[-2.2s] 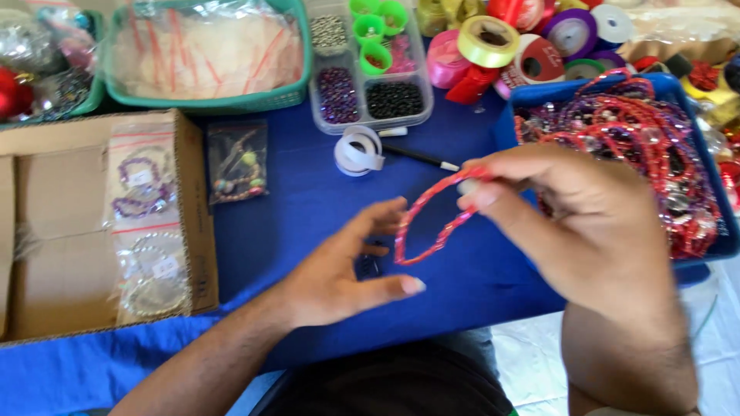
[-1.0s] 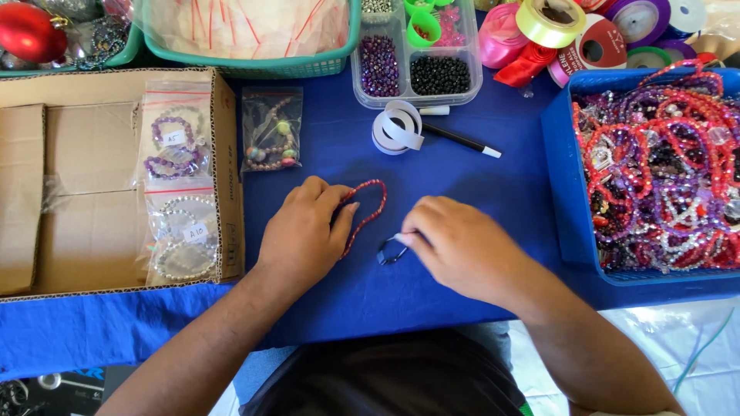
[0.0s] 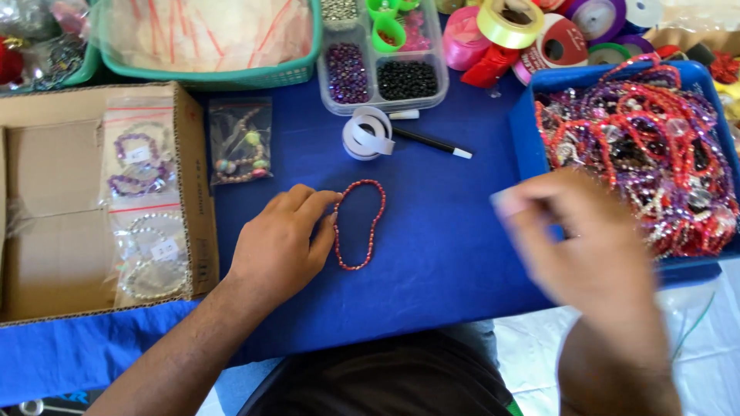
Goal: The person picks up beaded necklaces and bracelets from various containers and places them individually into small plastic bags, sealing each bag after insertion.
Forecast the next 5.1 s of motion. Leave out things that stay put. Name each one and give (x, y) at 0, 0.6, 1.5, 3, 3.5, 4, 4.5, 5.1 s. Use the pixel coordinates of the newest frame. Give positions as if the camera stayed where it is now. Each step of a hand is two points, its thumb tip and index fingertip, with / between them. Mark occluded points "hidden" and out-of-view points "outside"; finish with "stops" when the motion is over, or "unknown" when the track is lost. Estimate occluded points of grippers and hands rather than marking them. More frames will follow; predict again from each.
small clear zip bag: hidden hidden outside (341, 253) (327, 229) (328, 220) (332, 224) (307, 233)
left hand: (330, 222)/(333, 198) (309, 238)/(308, 221) (306, 229)/(301, 214) (334, 220)/(338, 207) (314, 206)/(307, 158) (299, 197)/(298, 158) (303, 196)/(312, 196) (305, 197)/(303, 179)
right hand: (508, 198)/(519, 196) (310, 182)/(306, 166) outside (337, 202)/(364, 215) (342, 200)/(349, 196) (354, 189)/(359, 194) (352, 190)/(350, 194) (358, 197)/(372, 190)

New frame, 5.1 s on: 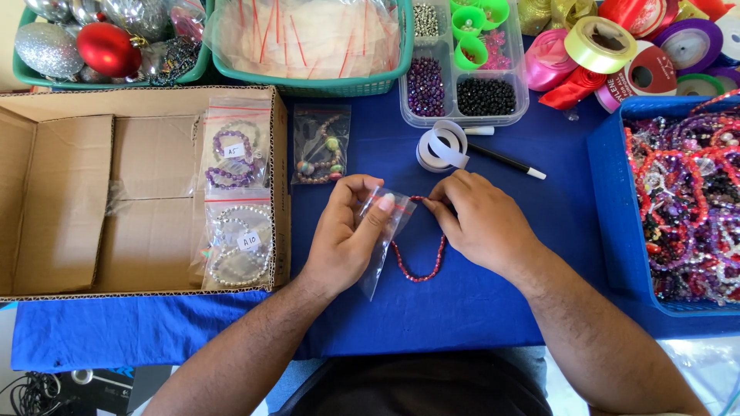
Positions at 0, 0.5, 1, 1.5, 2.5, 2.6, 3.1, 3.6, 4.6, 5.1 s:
red beaded bracelet: (419, 239) (445, 176) (454, 190) (450, 202) (426, 220) (425, 220) (415, 240) (397, 264) (407, 251) (414, 257)
small clear zip bag: (382, 239) (402, 236) (407, 242) (408, 239) (411, 245) (410, 245) (411, 257) (403, 260) (415, 247) (417, 251)
left hand: (384, 205)/(380, 187) (418, 248)/(395, 194) (420, 248)/(395, 187) (417, 251)/(387, 172) (419, 258)/(391, 191) (420, 258)/(392, 193) (418, 258)/(409, 199) (416, 257)/(405, 192) (409, 240)/(397, 189) (397, 221)/(405, 217)
right hand: (429, 208)/(443, 203) (479, 170)/(481, 159) (510, 176)/(519, 161) (515, 188)/(520, 177) (462, 208)/(457, 198) (463, 207)/(463, 198) (443, 225)/(438, 209) (425, 270)/(411, 237) (424, 242)/(419, 212) (431, 237)/(421, 227)

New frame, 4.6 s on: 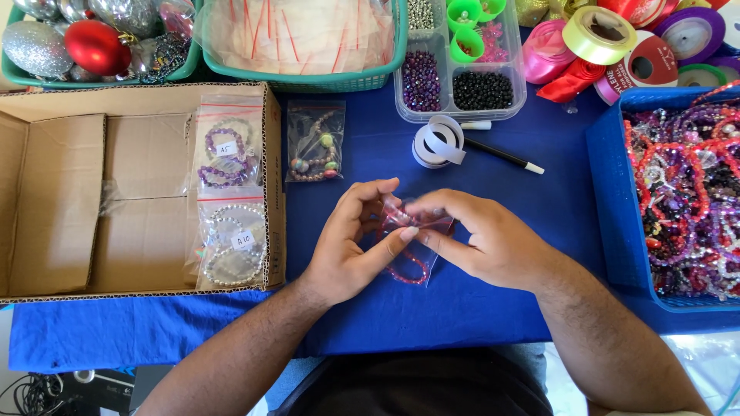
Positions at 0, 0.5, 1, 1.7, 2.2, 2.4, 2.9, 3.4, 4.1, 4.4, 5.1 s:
left hand: (407, 237)/(395, 185) (395, 218)/(403, 213) (393, 214)/(377, 183) (385, 205)/(392, 209) (382, 202)/(388, 202) (382, 200)/(387, 202) (386, 206)/(393, 207) (389, 213)/(399, 211) (394, 216)/(404, 217) (391, 211)/(401, 215) (393, 216)/(397, 208)
right hand: (422, 239)/(416, 209) (429, 234)/(419, 224) (415, 230)/(413, 198) (424, 217)/(420, 218) (435, 204)/(434, 207) (436, 203)/(435, 208) (426, 216)/(432, 213) (419, 220)/(423, 219) (416, 220)/(413, 221) (419, 219)/(416, 221) (423, 215)/(418, 217)

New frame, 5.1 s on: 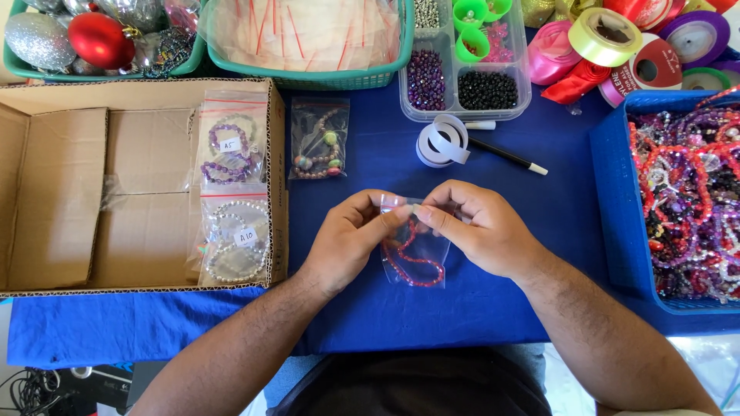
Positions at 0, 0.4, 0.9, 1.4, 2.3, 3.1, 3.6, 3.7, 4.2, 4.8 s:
red beaded bracelet: (412, 253) (403, 246) (403, 246) (402, 249) (403, 198) (313, 145) stops
small clear zip bag: (415, 242) (407, 236) (403, 235) (403, 237) (407, 186) (317, 136) stops
left hand: (397, 213)/(401, 205) (391, 207)/(393, 211) (393, 210)/(396, 213) (396, 211)/(397, 214) (382, 203)/(378, 170) (423, 285)/(411, 277) (425, 289)/(411, 277) (425, 288)/(412, 277) (423, 289)/(412, 276) (454, 278)/(446, 259)
right hand: (428, 213)/(423, 215) (429, 210)/(426, 211) (433, 206)/(426, 203) (430, 209)/(429, 209) (420, 198)/(417, 157) (329, 155)/(320, 119) (304, 169)/(286, 128) (302, 170)/(285, 130) (300, 169)/(287, 129) (532, 200)/(519, 174)

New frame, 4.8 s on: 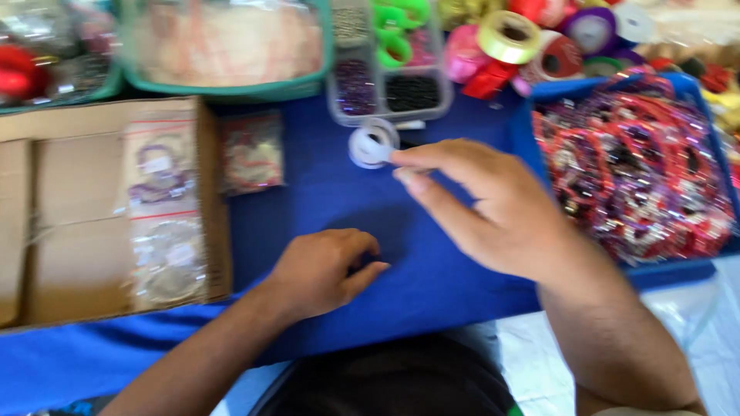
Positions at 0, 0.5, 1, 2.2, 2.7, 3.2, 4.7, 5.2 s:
left hand: (381, 272)/(373, 256) (483, 216)/(471, 198) (521, 192)/(505, 180) (318, 229)/(314, 212) (312, 225)/(301, 216) (315, 231)/(306, 226) (311, 221)/(314, 211) (325, 233)/(322, 214)
right hand: (414, 187)/(400, 165) (565, 173)/(563, 147) (572, 166)/(564, 150) (334, 233)/(338, 219) (293, 174)/(303, 174) (235, 57)/(221, 19) (328, 213)/(330, 216) (320, 221)/(354, 224)

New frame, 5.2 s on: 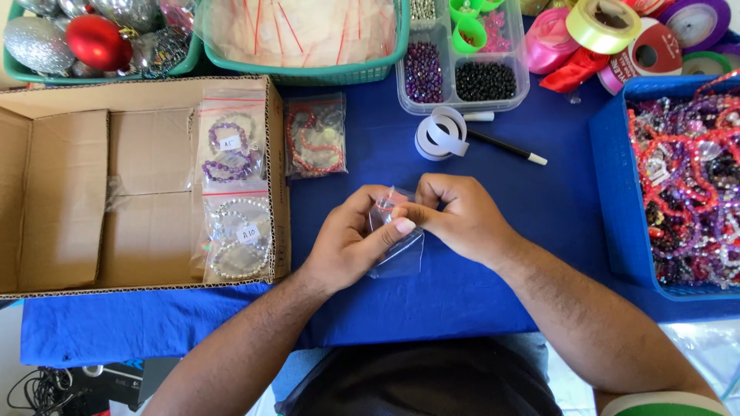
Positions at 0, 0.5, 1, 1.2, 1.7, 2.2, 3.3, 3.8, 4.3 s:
black beaded bracelet: hidden hidden hidden hidden (418, 182) (403, 209) (404, 238) (391, 261) (404, 248)
small clear zip bag: (395, 235) (390, 224) (374, 213) (376, 214) (399, 219) (395, 225) (409, 214) (400, 224) (402, 219)
left hand: (405, 225)/(401, 205) (388, 214)/(399, 202) (375, 197)/(374, 186) (369, 200)/(374, 189) (410, 232)/(394, 199) (407, 231)/(391, 198) (389, 205)/(394, 192) (379, 199)/(384, 200) (373, 199)/(376, 200)
right hand: (398, 212)/(430, 220) (426, 180)/(427, 210) (402, 231)/(400, 209) (405, 221)/(409, 210) (434, 177)/(427, 172) (421, 206)/(409, 198) (435, 195)/(426, 176) (429, 191)/(426, 194) (430, 190)/(427, 195)

